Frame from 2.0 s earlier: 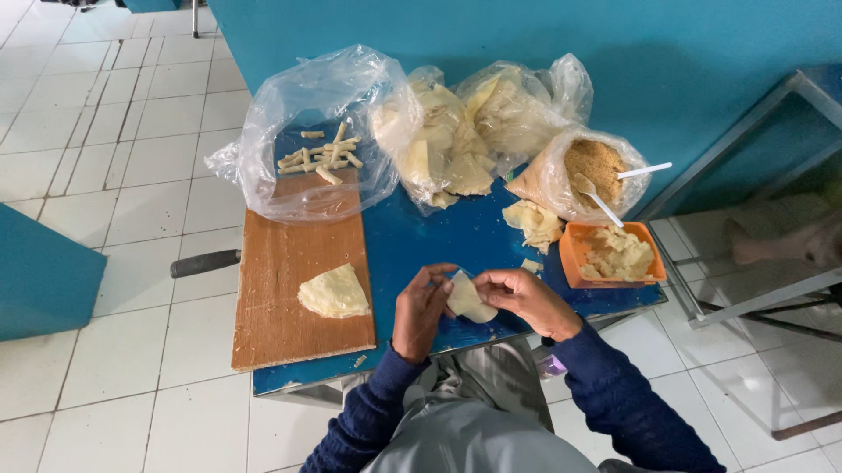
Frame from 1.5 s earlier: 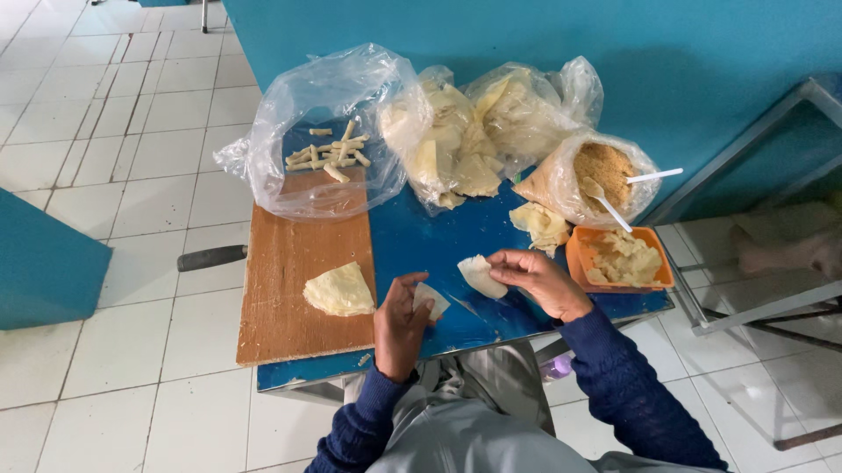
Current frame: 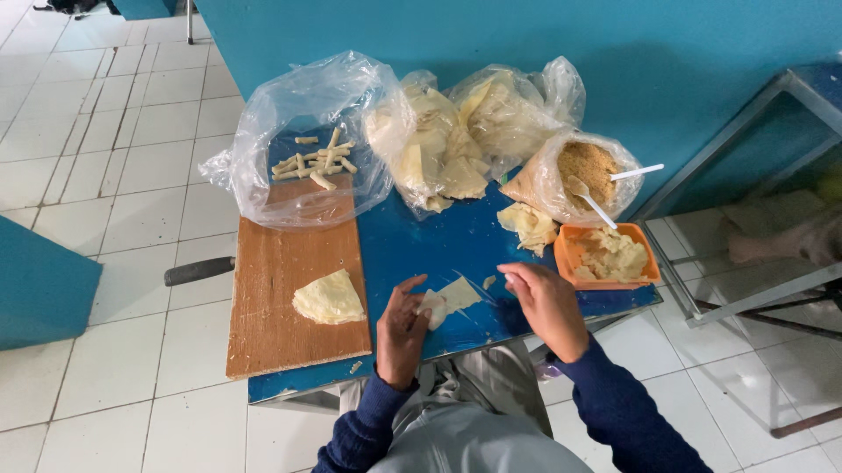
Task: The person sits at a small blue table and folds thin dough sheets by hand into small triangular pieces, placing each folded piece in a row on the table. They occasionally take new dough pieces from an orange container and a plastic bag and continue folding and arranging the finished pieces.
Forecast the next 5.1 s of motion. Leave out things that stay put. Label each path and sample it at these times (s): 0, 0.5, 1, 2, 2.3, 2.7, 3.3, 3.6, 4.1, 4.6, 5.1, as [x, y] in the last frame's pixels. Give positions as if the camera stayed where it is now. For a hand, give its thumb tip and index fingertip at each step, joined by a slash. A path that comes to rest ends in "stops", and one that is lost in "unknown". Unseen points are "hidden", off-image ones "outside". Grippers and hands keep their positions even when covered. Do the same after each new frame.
torn dough piece: [432, 309] [477, 336] [470, 324] [455, 302] [449, 305] [467, 312] stops
left hand: [429, 311]/[422, 277] [472, 345]/[473, 307] [444, 328]/[452, 311] [447, 288]/[445, 284] [433, 298]/[439, 296] [443, 332]/[459, 308] [448, 331]/[458, 312] [450, 331]/[457, 307] [448, 334]/[453, 309] [447, 330]/[451, 306] [443, 328]/[450, 305]
right hand: [507, 278]/[500, 268] [493, 341]/[493, 330] [534, 294]/[536, 287] [482, 285]/[480, 284] [481, 304]/[476, 299] [491, 316]/[474, 307] [571, 283]/[580, 271] [547, 291]/[553, 270] [508, 294]/[479, 266] [503, 289]/[467, 265] [499, 292]/[456, 274]

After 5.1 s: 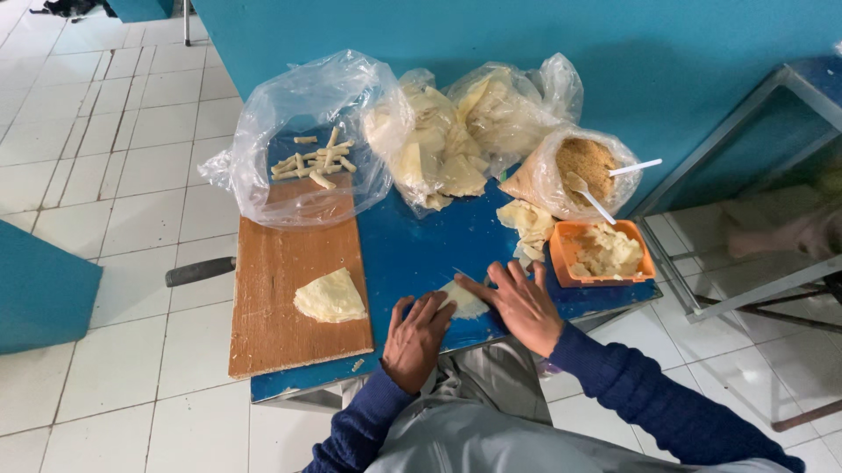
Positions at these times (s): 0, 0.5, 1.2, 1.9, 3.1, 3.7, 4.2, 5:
white plastic spoon: [591, 200] [589, 196] [595, 201] [598, 202] [599, 199] [485, 301] [489, 295] [587, 194]
left hand: [445, 326]/[451, 302] [450, 313]/[450, 302] [449, 308]/[450, 290] [440, 305]/[429, 296] [437, 300]/[435, 287] [441, 301]/[436, 289] [449, 302]/[444, 292] [449, 314]/[451, 297]
right hand: [500, 290]/[456, 272] [595, 208]/[608, 191] [613, 207]/[605, 197] [617, 211]/[607, 201] [618, 207]/[610, 195] [502, 313]/[488, 300] [520, 312]/[500, 291] [495, 318]/[498, 303]

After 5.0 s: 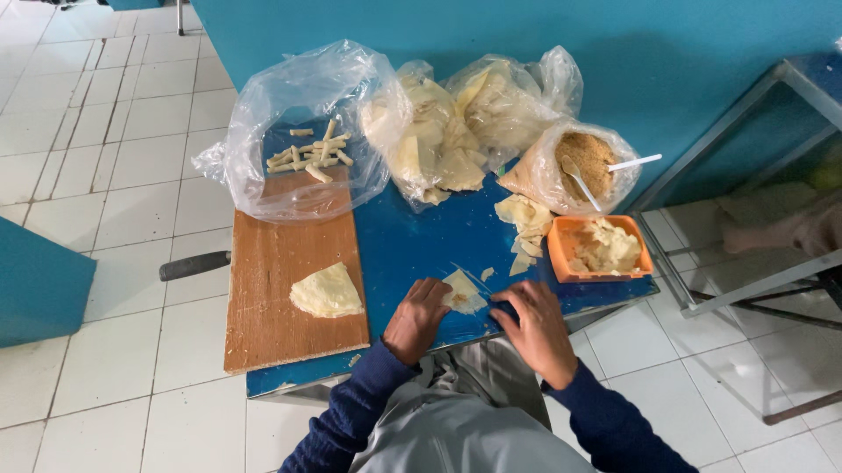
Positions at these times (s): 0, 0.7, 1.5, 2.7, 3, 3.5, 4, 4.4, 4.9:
thin dough wrapper: [462, 292] [457, 285] [459, 285] [455, 282] [452, 281] [453, 276] [456, 271] [454, 260] hidden
left hand: [446, 308]/[448, 292] [447, 304]/[451, 298] [448, 288]/[447, 286] [447, 291]/[445, 286] [445, 291]/[449, 279] [447, 289]/[449, 270] [448, 271]/[450, 266] [350, 280]/[328, 263] [328, 295]/[303, 279]
right hand: [492, 313]/[495, 298] [465, 305]/[466, 293] [461, 302]/[461, 293] [457, 294]/[460, 286] [459, 288]/[460, 284] [469, 287]/[463, 276] [481, 293]/[463, 271] [469, 266]/[455, 244] [384, 208]/[373, 216]

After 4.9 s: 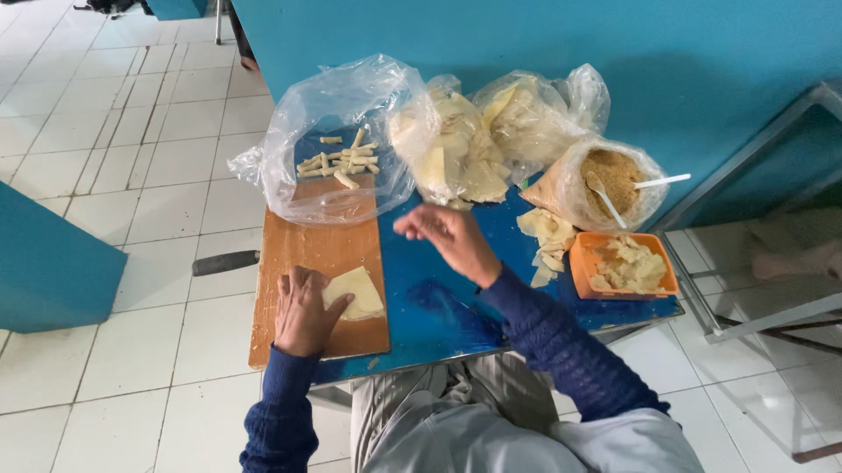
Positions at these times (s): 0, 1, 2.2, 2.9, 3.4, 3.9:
stack of triangular dough sheets: [353, 294] [443, 283] [427, 291] [340, 302] stops
thin dough wrapper: hidden hidden [468, 260] [467, 292] stops
small dough scrap: hidden [550, 261] [550, 261] [536, 261] [527, 261] [498, 284]
left hand: [348, 298]/[325, 281] [450, 295]/[431, 271] [422, 304]/[400, 280] [414, 317]/[417, 289] [475, 329]/[484, 297] [458, 317]/[458, 302]
right hand: [409, 216]/[397, 223] [458, 292]/[461, 280] [486, 277]/[476, 253] [524, 271]/[523, 265] [539, 258]/[544, 259] [501, 279]/[505, 278]

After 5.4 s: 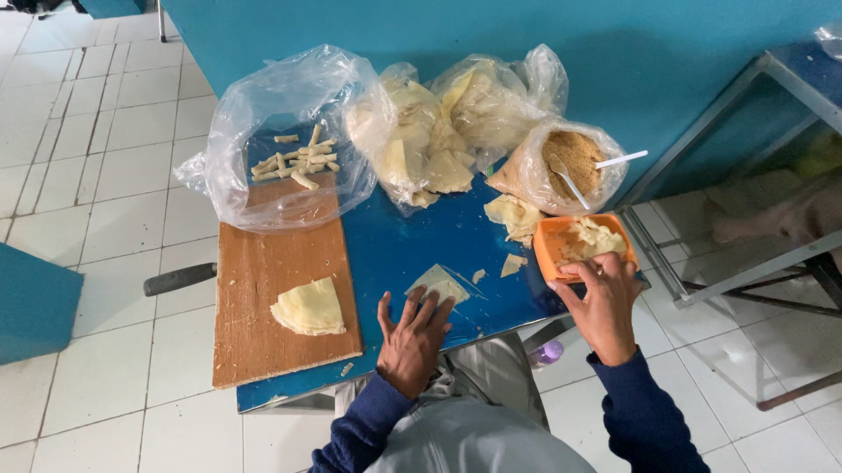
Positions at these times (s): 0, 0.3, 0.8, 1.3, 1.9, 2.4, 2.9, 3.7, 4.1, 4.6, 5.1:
white plastic spoon: [574, 189] [574, 189] [574, 189] [574, 189] [574, 189] [574, 189] [574, 189] [579, 184] [577, 191] [571, 193] [503, 247]
left hand: [443, 326]/[450, 299] [443, 326]/[451, 297] [447, 330]/[446, 300] [450, 330]/[446, 298] [452, 329]/[444, 298] [452, 330]/[445, 302] [453, 328]/[443, 298] [444, 333]/[439, 298] [443, 330]/[439, 297] [444, 330]/[445, 298] [417, 303]/[409, 288]
right hand: [556, 289]/[566, 272] [552, 283]/[565, 272] [474, 286]/[437, 264] [471, 283]/[432, 270] [483, 274]/[444, 256] [484, 277]/[442, 278] [583, 196]/[580, 182] [598, 200]/[592, 189] [592, 205]/[589, 195] [590, 206]/[586, 195] [535, 263]/[520, 249]

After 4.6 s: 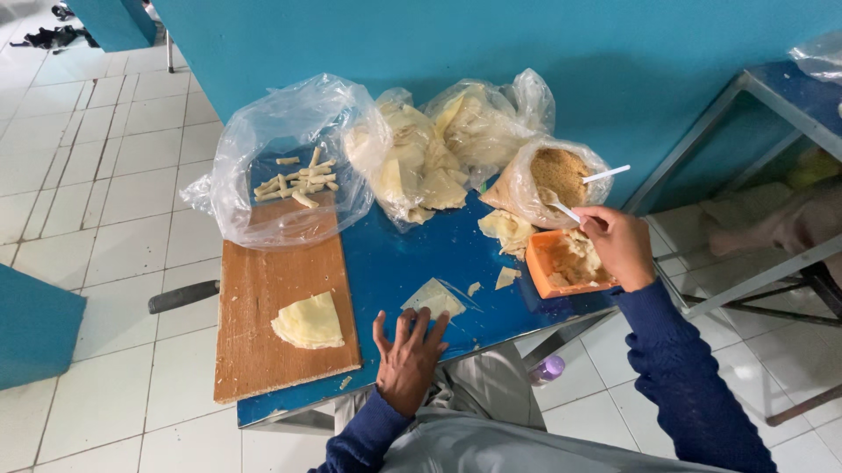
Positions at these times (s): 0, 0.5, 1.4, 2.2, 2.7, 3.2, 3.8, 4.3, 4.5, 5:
white plastic spoon: [563, 208] [499, 261] [483, 291] [555, 198] stops
left hand: [443, 344]/[443, 312] [415, 318]/[407, 304] [419, 305]/[416, 303] [445, 327]/[449, 298] [448, 328]/[453, 307] [446, 329]/[453, 307] [439, 326]/[433, 302] [432, 299]/[432, 297] [432, 317]/[435, 303] [429, 301]/[432, 297]
right hand: [582, 219]/[578, 209] [531, 276]/[515, 263] [521, 303]/[502, 286] [468, 308]/[468, 298] [466, 304]/[468, 296] [463, 302]/[462, 295] [453, 306]/[454, 303] [451, 301]/[446, 295] [455, 305]/[444, 298] [441, 313]/[440, 296]

